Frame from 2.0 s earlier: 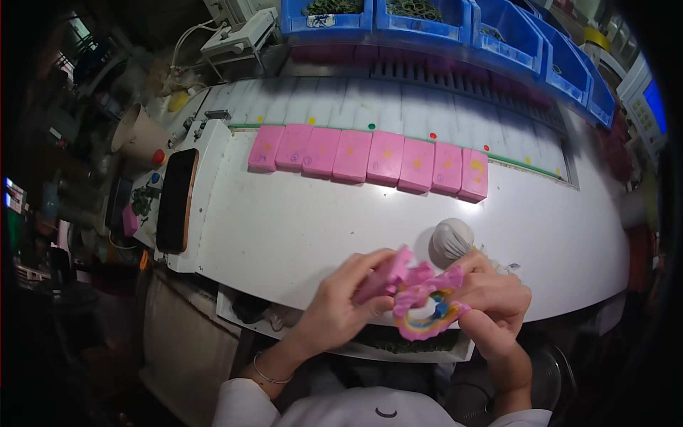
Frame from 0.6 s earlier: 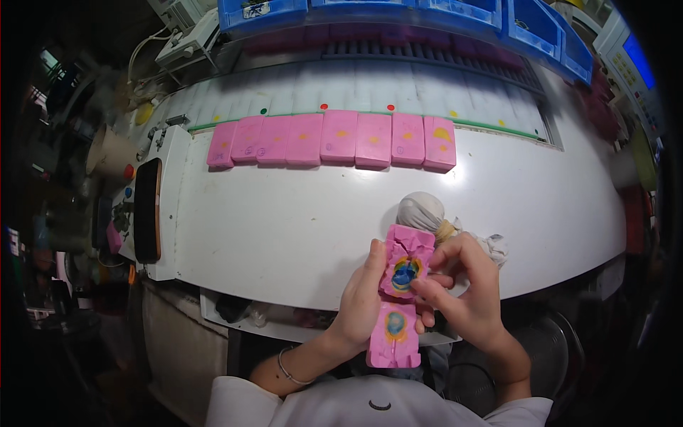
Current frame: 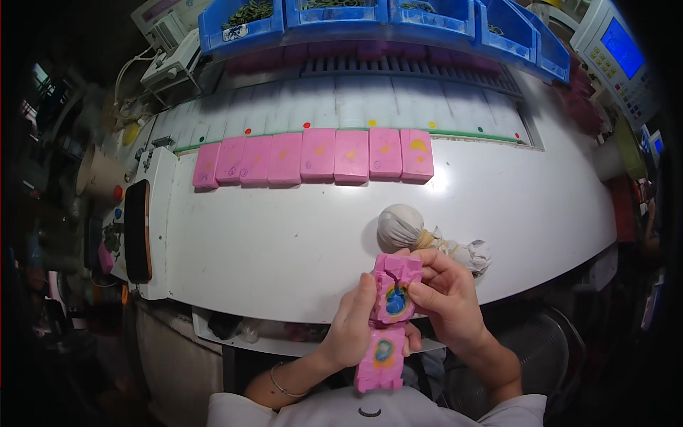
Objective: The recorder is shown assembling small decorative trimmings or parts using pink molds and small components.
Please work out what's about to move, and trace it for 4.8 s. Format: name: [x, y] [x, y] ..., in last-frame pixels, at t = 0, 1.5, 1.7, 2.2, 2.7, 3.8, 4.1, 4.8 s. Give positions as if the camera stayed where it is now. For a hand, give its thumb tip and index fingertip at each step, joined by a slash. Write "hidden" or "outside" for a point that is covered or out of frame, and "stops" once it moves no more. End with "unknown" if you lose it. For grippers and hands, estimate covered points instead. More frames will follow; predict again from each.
pink rubber mold: [391, 318] [398, 314] [407, 312] [402, 319] [407, 299] [502, 296] [428, 257] [195, 113]
left hand: [362, 270]/[409, 275] [382, 278]/[410, 259] [403, 295]/[409, 255] [405, 324]/[405, 268] [403, 304]/[406, 261] [399, 281]/[416, 254] [345, 239]/[401, 246] [218, 132]/[214, 118]
right hand: [409, 286]/[401, 257] [395, 297]/[399, 280] [396, 294]/[400, 278] [399, 299]/[403, 281] [421, 318]/[433, 283] [440, 288]/[440, 255] [548, 174]/[551, 154] [505, 194]/[503, 164]

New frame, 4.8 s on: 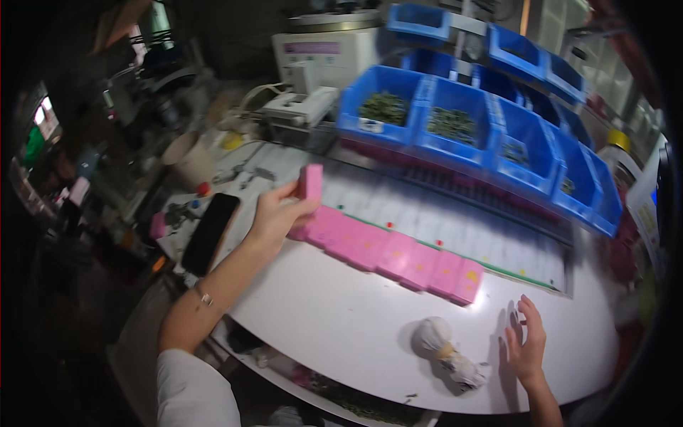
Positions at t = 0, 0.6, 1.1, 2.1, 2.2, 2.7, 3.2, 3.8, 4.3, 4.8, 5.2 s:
pink rubber mold: [309, 186] [284, 148] [296, 167] hidden hidden hidden hidden hidden hidden hidden hidden
pink rubber mold with yellow crescent: [467, 282] [463, 280] [432, 339] [376, 351] [380, 357] [393, 373] [401, 364] [405, 376] [411, 374] [414, 377] [396, 377]
small pink, yellow and blue mold insert: hidden hidden [439, 342] [392, 380] [397, 373] hidden hidden hidden hidden hidden hidden
green wax ring: hidden hidden hidden [366, 350] [370, 356] [387, 354] [404, 351] [411, 365] [413, 367] [420, 375] [399, 371]
left hand: [315, 202]/[312, 186] [290, 158]/[278, 151] [447, 328]/[462, 339] [366, 317]/[385, 334] [376, 323]/[394, 340] [395, 345]/[413, 365] [392, 329]/[420, 352] [403, 340]/[414, 372] [409, 341]/[430, 352] [421, 354]/[440, 348] [396, 342]/[407, 342]
right hand: [518, 328]/[526, 302] [457, 306]/[481, 260] [422, 370]/[467, 323] [394, 386]/[408, 393] [397, 383]/[416, 372] [384, 392]/[410, 348] [384, 408]/[400, 396] [434, 366]/[436, 354] [456, 351]/[451, 346] [460, 360]/[444, 350] [407, 375]/[416, 362]

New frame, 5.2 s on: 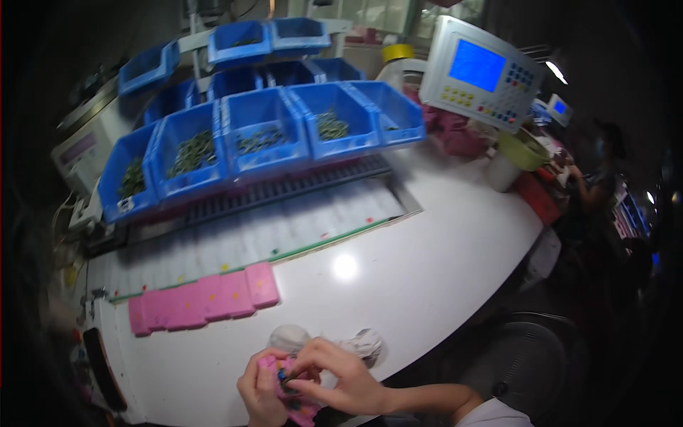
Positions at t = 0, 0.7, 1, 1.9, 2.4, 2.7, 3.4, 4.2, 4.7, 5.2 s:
pink rubber mold with yellow crescent: [288, 390] [288, 378] [322, 391] [317, 412] [308, 411] [310, 415] outside outside outside outside
green wax ring: [288, 383] [302, 383] [336, 377] [313, 382] [309, 387] [311, 392] [276, 405] [215, 392] [245, 409] [265, 409]
left hand: [264, 362]/[284, 352] [262, 359]/[279, 349] [286, 367]/[309, 354] [325, 396]/[322, 386] [310, 392]/[310, 385] [311, 395]/[312, 386] [282, 409]/[278, 401] [222, 409]/[226, 407] [243, 421]/[250, 422] [266, 421]/[274, 421]
right hand: [298, 382]/[295, 367] [319, 385]/[328, 380] [334, 381]/[353, 370] [329, 392]/[328, 382] [341, 388]/[345, 388] [327, 395]/[323, 382] [304, 404]/[284, 394] outside [295, 412]/[287, 409] [296, 411]/[295, 405]

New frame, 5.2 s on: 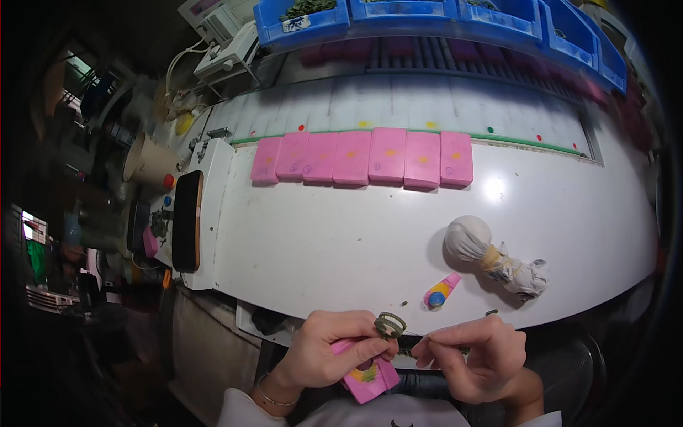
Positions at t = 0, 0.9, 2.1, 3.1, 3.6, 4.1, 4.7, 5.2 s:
pink rubber mold with yellow crescent: [364, 370] [372, 370] [300, 333] [350, 302] [361, 298] [448, 317] [452, 314] [358, 297]
green wax ring: [390, 326] [392, 324] [319, 297] [378, 73] hidden hidden hidden hidden
left hand: [382, 343]/[390, 345] [387, 342]/[395, 344] [300, 311]/[299, 300] [365, 275]/[360, 266] [313, 223]/[391, 225] [421, 367]/[472, 229] [445, 258]/[481, 258] [311, 254]/[386, 278]
right hand: [437, 343]/[443, 335] [434, 340]/[427, 339] [349, 346]/[346, 341] [379, 62]/[396, 74] [375, 312]/[356, 288] [463, 225]/[440, 257] [483, 290]/[469, 256] [455, 306]/[434, 285]

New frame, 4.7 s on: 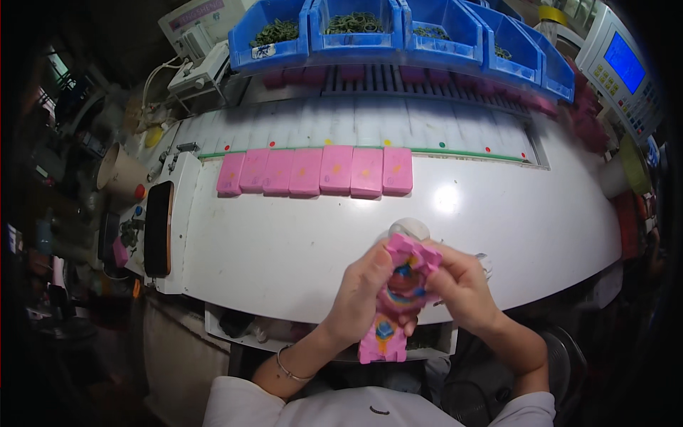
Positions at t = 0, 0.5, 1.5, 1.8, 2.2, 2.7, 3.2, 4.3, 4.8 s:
pink rubber mold with yellow crescent: [397, 299] [315, 292] [338, 295] [337, 298] [339, 296] [338, 294] [352, 301] [387, 317] [400, 295]
small pink, yellow and blue mold insert: hidden [383, 292] [409, 239] [402, 245] [402, 240] [403, 240] hidden [383, 264] [383, 264]
left hand: [383, 249]/[420, 252] [272, 254]/[340, 276] [314, 280]/[345, 265] [317, 286]/[343, 265] [321, 286]/[346, 264] [307, 263]/[340, 247] [325, 258]/[357, 242] [414, 318]/[391, 263] [405, 340]/[410, 268]
right hand: [423, 277]/[408, 250] [406, 300]/[383, 281] [421, 254]/[422, 251] [417, 252]/[419, 241] [410, 222]/[416, 222] [411, 227]/[396, 198] [377, 277]/[374, 264] [383, 306]/[396, 297] [389, 295]/[399, 283]

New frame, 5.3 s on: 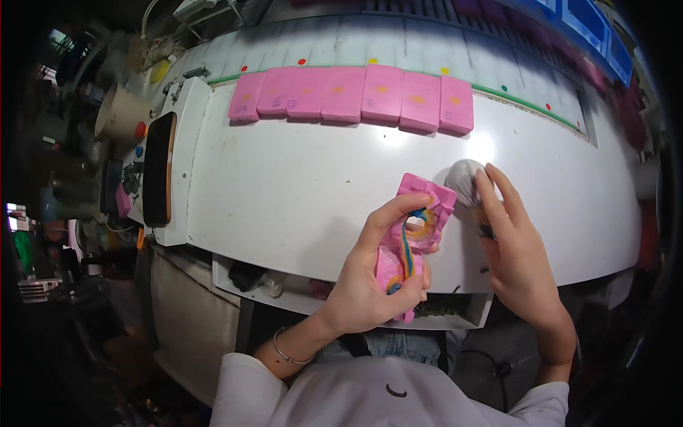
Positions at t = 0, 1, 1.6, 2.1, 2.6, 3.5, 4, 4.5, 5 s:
pink rubber mold with yellow crescent: [412, 243] [408, 223] [413, 234] [427, 220] [427, 216] [406, 219] [403, 225] [385, 231] [400, 233]
small pink, yellow and blue mold insert: [441, 220] [441, 220] [441, 220] [441, 220] [441, 220] [441, 220] [441, 220] [433, 232] [435, 239]
white cloth powder pouch: [474, 194] [427, 251] [475, 249] [442, 261] [457, 247] [501, 248] [505, 204] [512, 218] [512, 218]
left hand: [422, 283]/[421, 202] [421, 280]/[413, 191] [418, 281]/[417, 186] [426, 277]/[435, 193] [423, 272]/[434, 186] [401, 251]/[407, 174] [350, 204]/[384, 165] [352, 204]/[377, 177] [381, 217]/[384, 180]
right hand: [497, 249]/[482, 180] [448, 284]/[435, 245] [491, 288]/[488, 234] [453, 299]/[443, 253] [461, 298]/[462, 242] [493, 291]/[511, 234] [514, 255]/[504, 195] [446, 257]/[438, 227] [433, 261]/[444, 219]

